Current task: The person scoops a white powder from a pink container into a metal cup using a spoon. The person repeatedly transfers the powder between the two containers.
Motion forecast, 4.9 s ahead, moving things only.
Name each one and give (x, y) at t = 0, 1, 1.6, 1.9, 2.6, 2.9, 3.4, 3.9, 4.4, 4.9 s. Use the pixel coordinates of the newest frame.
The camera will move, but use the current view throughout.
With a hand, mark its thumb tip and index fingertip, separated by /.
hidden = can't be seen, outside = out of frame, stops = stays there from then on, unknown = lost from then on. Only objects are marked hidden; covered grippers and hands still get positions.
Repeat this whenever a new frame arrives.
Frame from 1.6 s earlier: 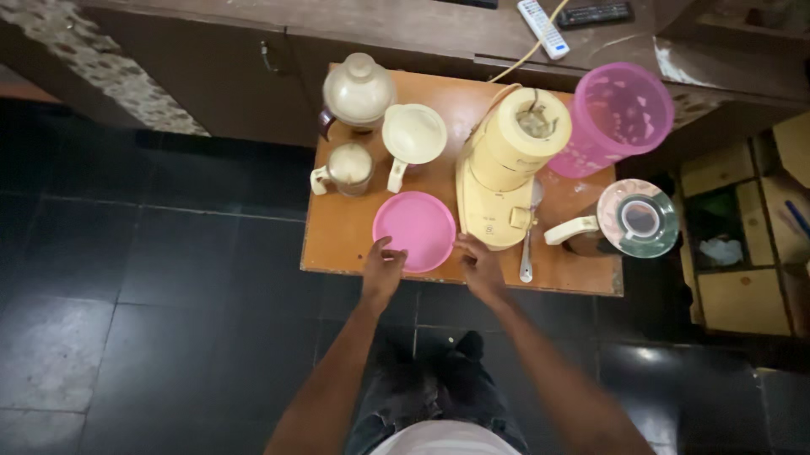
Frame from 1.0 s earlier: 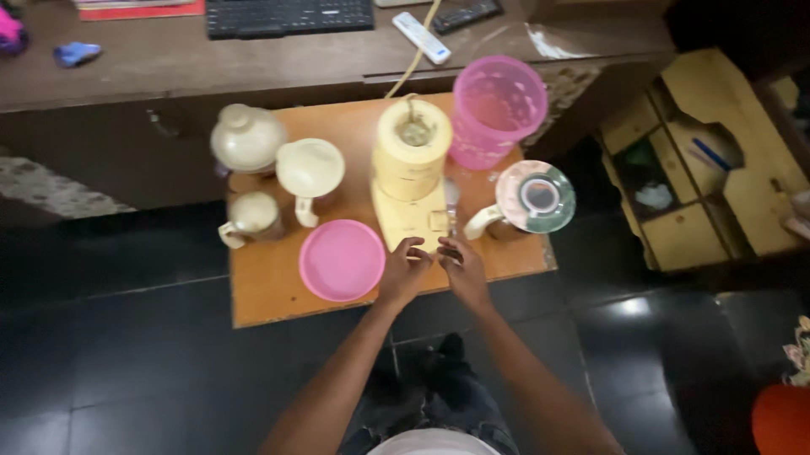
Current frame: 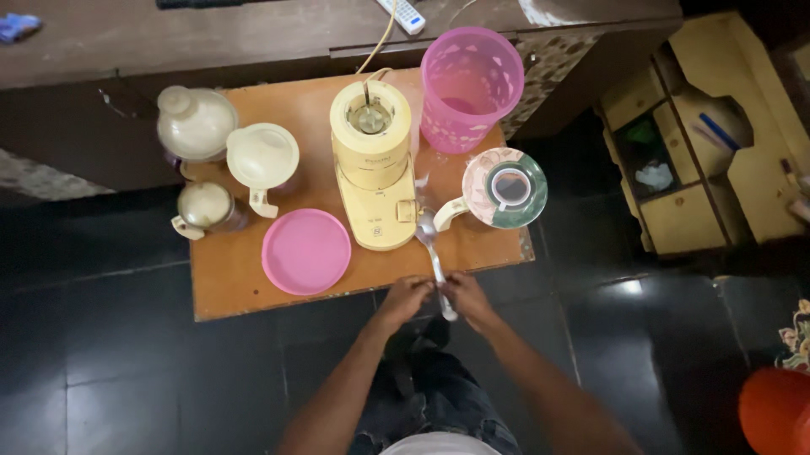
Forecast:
large steel spoon: (434, 259) (549, 193) (553, 149) (559, 142) (586, 126) (574, 133) (559, 136) (536, 135) (451, 140) (407, 140)
saucer with coffee cup print and white underside: (504, 188) (504, 188) (498, 176) (495, 176) (513, 134) (500, 158) (479, 166) (462, 174) (365, 207) (295, 242)
left hand: (429, 286)/(434, 285) (433, 218)/(430, 200) (474, 188)/(459, 176) (472, 185)/(460, 166) (469, 138)/(473, 120) (462, 156)/(471, 139) (456, 165)/(454, 156) (428, 174)/(438, 179) (327, 232)/(338, 226) (300, 275)/(302, 262)
right hand: (438, 283)/(433, 282) (532, 222)/(527, 219) (530, 181)/(527, 182) (526, 171)/(530, 171) (574, 146)/(558, 151) (547, 162)/(541, 163) (529, 169)/(527, 159) (512, 166)/(507, 158) (433, 178)/(431, 175) (391, 176)/(391, 174)

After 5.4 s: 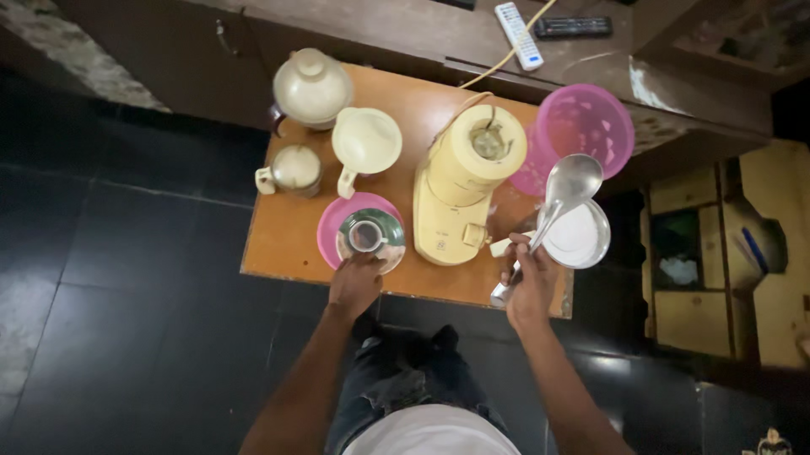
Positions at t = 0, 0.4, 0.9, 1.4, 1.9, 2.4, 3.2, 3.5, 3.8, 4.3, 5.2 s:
large steel spoon: (544, 227) (550, 253) (594, 275) (638, 253) (645, 242) (620, 252) (630, 244) (620, 244) (638, 202) (622, 155) (610, 174)
left hand: (376, 276)/(386, 263) (447, 271)/(451, 252) (514, 265)/(523, 238) (562, 272)/(543, 221) (582, 274)/(544, 224) (574, 263)/(532, 217) (574, 264)/(530, 217) (574, 263)/(535, 217) (574, 263)/(537, 216) (578, 262)/(539, 213) (580, 261)/(537, 221)
right hand: (521, 247)/(516, 239) (541, 275)/(527, 260) (588, 293)/(582, 275) (656, 277)/(646, 264) (672, 256)/(657, 248) (645, 266)/(628, 258) (653, 264)/(646, 251) (643, 261)/(628, 252) (659, 221)/(645, 215) (649, 171)/(639, 163) (615, 188)/(622, 189)

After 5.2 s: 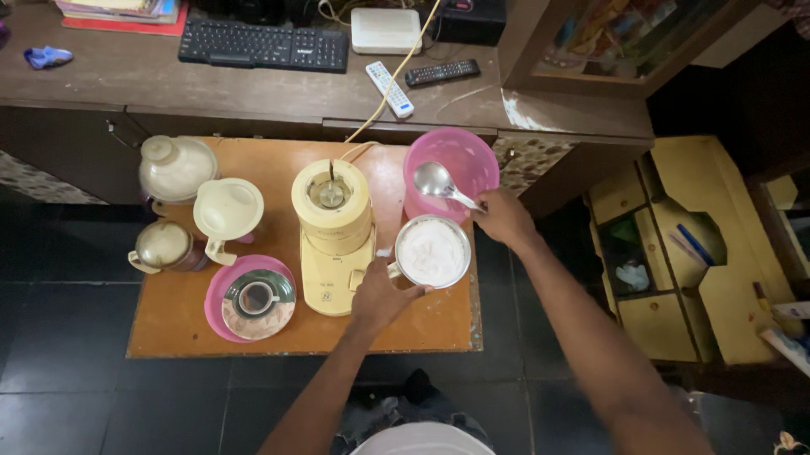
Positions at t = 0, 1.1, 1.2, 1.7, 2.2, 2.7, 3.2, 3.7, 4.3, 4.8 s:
large steel spoon: (463, 198) (468, 260) (467, 257) (465, 266) (486, 223) (486, 188) (483, 209) (483, 239) (470, 255) (479, 252)
left hand: (431, 290)/(392, 256) (414, 285)/(396, 244) (415, 284)/(405, 254) (419, 284)/(404, 264) (422, 288)/(403, 269) (422, 287)/(380, 239) (430, 288)/(389, 227) stops
right hand: (469, 211)/(479, 211) (477, 275)/(474, 263) (480, 273)/(477, 267) (478, 279)/(470, 283) (502, 239)/(495, 242) (505, 200)/(498, 196) (499, 229)/(490, 218) (504, 254)/(497, 243) (485, 264)/(474, 258) (491, 262)/(483, 256)

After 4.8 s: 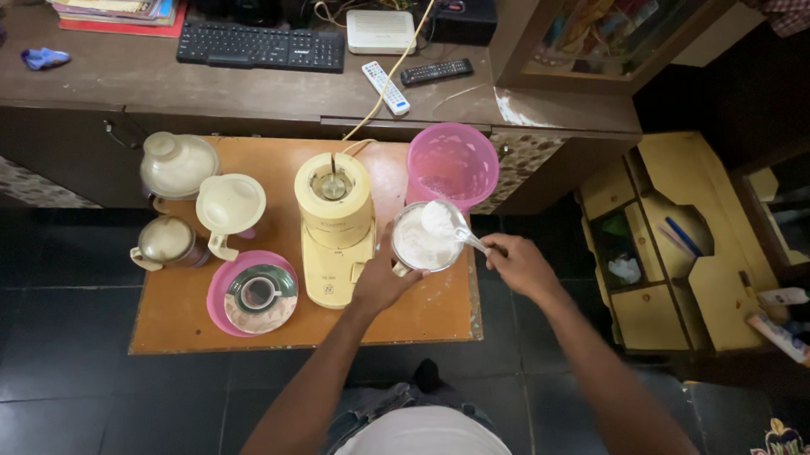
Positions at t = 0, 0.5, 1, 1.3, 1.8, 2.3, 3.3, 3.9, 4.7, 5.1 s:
large steel spoon: (475, 241) (475, 204) (476, 181) (479, 169) (465, 233) (455, 258) (476, 186) (480, 195) (450, 256) (467, 245)
right hand: (487, 251)/(479, 246) (485, 214)/(476, 210) (489, 191)/(483, 175) (496, 185)/(486, 168) (478, 242)/(468, 228) (467, 264)/(456, 252) (484, 197)/(477, 192) (491, 206)/(483, 193) (461, 262)/(450, 252) (481, 253)/(474, 247)

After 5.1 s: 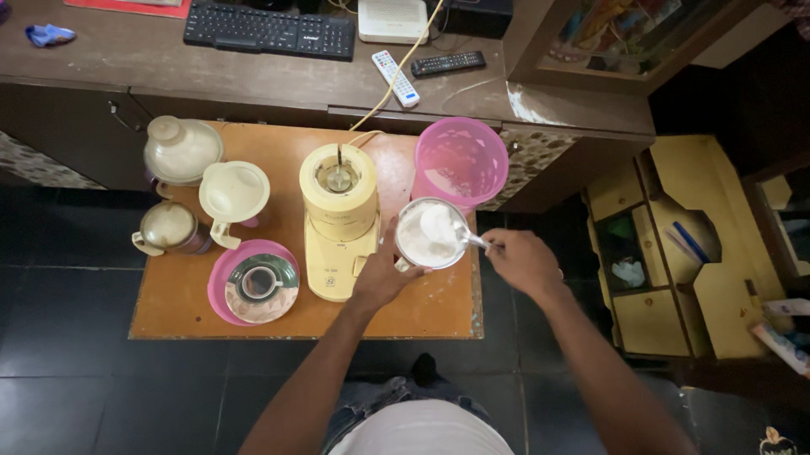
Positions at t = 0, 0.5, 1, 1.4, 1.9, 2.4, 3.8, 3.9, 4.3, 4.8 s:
large steel spoon: (475, 240) (471, 244) (496, 182) (494, 177) (469, 230) (454, 242) (499, 180) (497, 194) (476, 224) (466, 241)
right hand: (489, 249)/(482, 243) (482, 253)/(475, 241) (509, 194)/(504, 194) (505, 189)/(504, 176) (467, 240)/(470, 231) (467, 248)/(460, 239) (507, 195)/(506, 188) (505, 207)/(503, 204) (489, 234)/(481, 227) (479, 245)/(473, 240)

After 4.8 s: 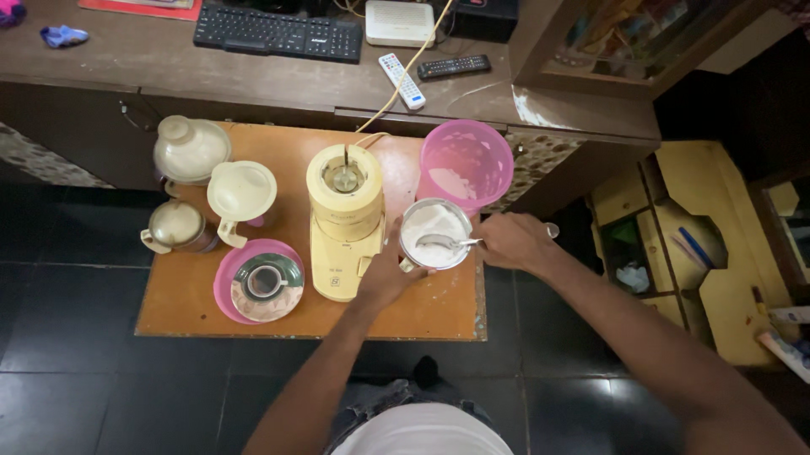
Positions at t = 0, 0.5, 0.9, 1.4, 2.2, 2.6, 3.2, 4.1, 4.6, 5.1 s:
large steel spoon: (470, 241) (471, 243) (478, 230) (504, 174) (481, 209) (474, 230) (466, 253) (507, 187) (507, 168) (475, 227)
right hand: (483, 246)/(477, 241) (482, 247)/(476, 243) (493, 236)/(489, 233) (515, 183)/(509, 186) (500, 226)/(493, 223) (500, 239)/(491, 234) (484, 259)/(476, 258) (525, 199)/(519, 202) (523, 182)/(518, 166) (501, 243)/(480, 225)

